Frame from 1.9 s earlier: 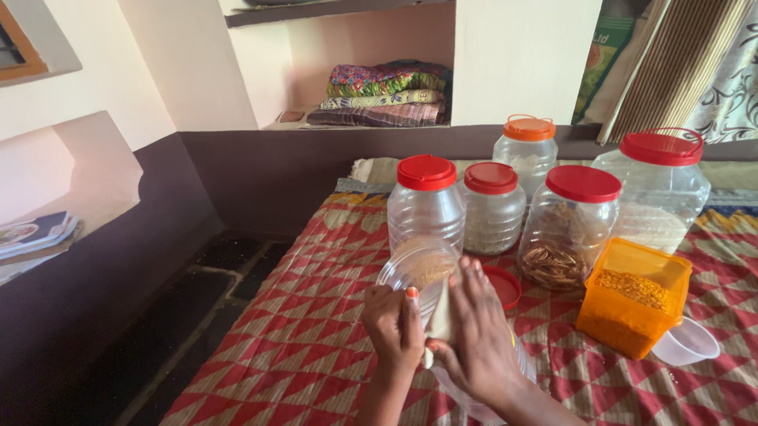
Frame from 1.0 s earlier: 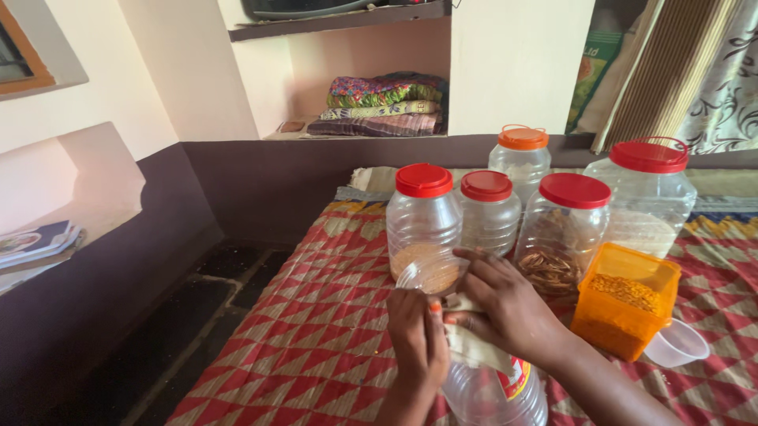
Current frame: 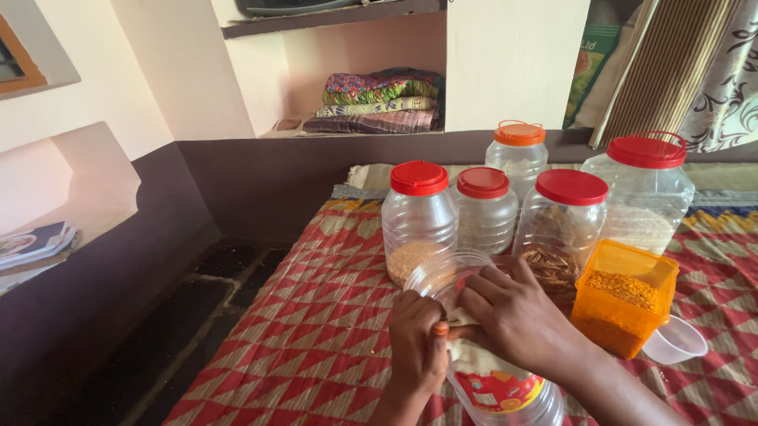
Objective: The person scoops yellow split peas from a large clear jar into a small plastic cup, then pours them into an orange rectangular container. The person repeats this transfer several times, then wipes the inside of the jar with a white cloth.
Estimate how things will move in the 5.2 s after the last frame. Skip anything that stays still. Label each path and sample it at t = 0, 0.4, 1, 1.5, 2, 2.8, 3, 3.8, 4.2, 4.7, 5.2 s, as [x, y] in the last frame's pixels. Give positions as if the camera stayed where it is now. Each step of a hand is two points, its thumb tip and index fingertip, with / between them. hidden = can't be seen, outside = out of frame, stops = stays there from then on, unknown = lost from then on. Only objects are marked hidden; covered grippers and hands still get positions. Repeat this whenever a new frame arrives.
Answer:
clear plastic jar with red label: [486, 351] [488, 353] [481, 364] [480, 355] [476, 347] [460, 337] [460, 332] [458, 332] [454, 333] [443, 329] [450, 322]
white cloth: [476, 343] [513, 318] [493, 355] [502, 336] [492, 324] [475, 314] [486, 292] [458, 284] [484, 321] [501, 354] [469, 292]
left hand: [443, 320]/[439, 332] [420, 332]/[420, 339] [444, 327]/[433, 344] [454, 323]/[442, 328] [443, 346]/[427, 342] [456, 318]/[431, 342] [448, 313]/[428, 342] [432, 309]/[414, 336] [408, 295]/[402, 314] [417, 292]/[408, 319] [444, 307]/[414, 331]
right hand: [455, 338]/[470, 306] [492, 304]/[474, 285] [473, 346]/[471, 320] [484, 332]/[475, 299] [471, 314]/[465, 292] [477, 264]/[469, 247] [479, 252]/[478, 249] [449, 245]/[449, 249] [483, 288]/[479, 289] [505, 349]/[517, 322] [463, 256]/[461, 250]

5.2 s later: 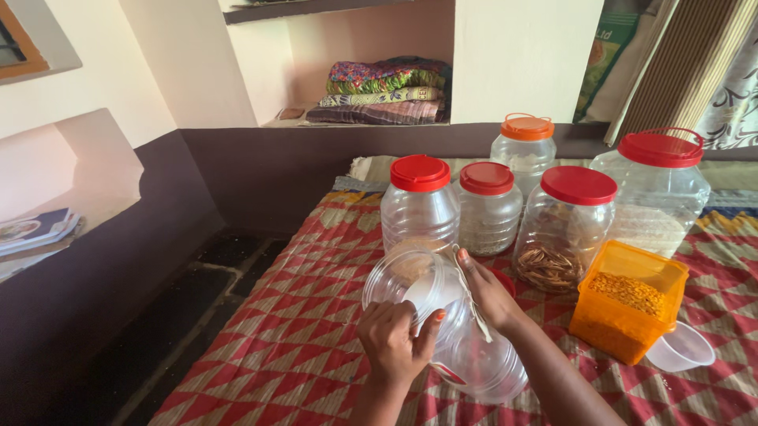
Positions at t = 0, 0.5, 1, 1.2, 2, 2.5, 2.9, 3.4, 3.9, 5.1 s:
clear plastic jar with red label: [448, 324] [448, 334] [454, 316] [441, 313] [438, 314] [433, 317] [429, 314] [436, 301] [458, 303] [467, 308]
white cloth: [469, 292] [493, 336] [480, 299] [475, 307] [463, 303] [482, 327] [480, 327] [480, 315] [511, 355] [512, 376]
left hand: [441, 310]/[409, 333] [428, 303]/[422, 300] [448, 312]/[422, 337] [431, 297]/[404, 323] [431, 296]/[407, 323] [409, 290]/[393, 321] [409, 295]/[398, 324] [448, 326]/[361, 288] [484, 352]/[440, 293] [471, 345]/[432, 284]
right hand: [464, 255]/[462, 248] [499, 313]/[498, 309] [478, 286]/[477, 251] [472, 271]/[466, 264] [449, 258]/[448, 253] [483, 299]/[487, 289] [472, 323]/[488, 286] [485, 281]/[484, 280] [506, 360]/[532, 322] [520, 351]/[522, 324]

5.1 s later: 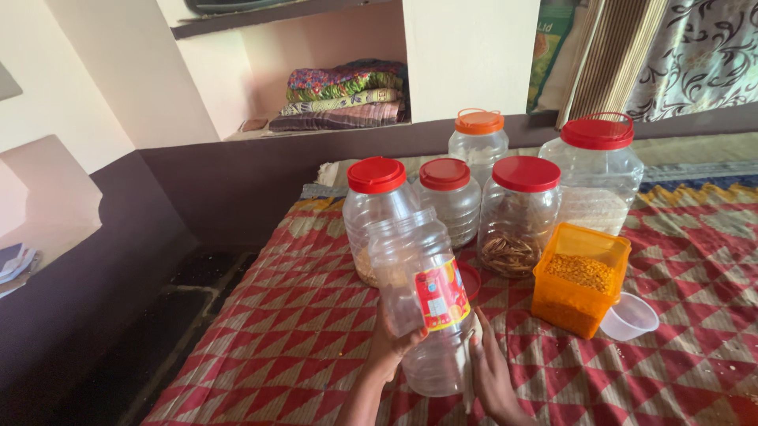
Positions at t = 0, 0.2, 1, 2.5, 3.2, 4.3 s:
clear plastic jar with red label: [423, 302] [427, 307] [412, 295] [414, 292] [401, 288] [394, 283]
white cloth: [471, 361] [484, 354] [481, 347] [504, 332] [471, 361] [459, 338]
left hand: [425, 336]/[390, 282] [422, 343]/[390, 285] [409, 331]/[387, 285] [446, 331]/[383, 295] [440, 332]/[373, 296] [436, 328]/[368, 308]
right hand: [475, 336]/[478, 310] [490, 324]/[471, 330] [490, 322]/[492, 316] [528, 317]/[478, 311] [490, 320]/[466, 326] [449, 369]/[470, 328]

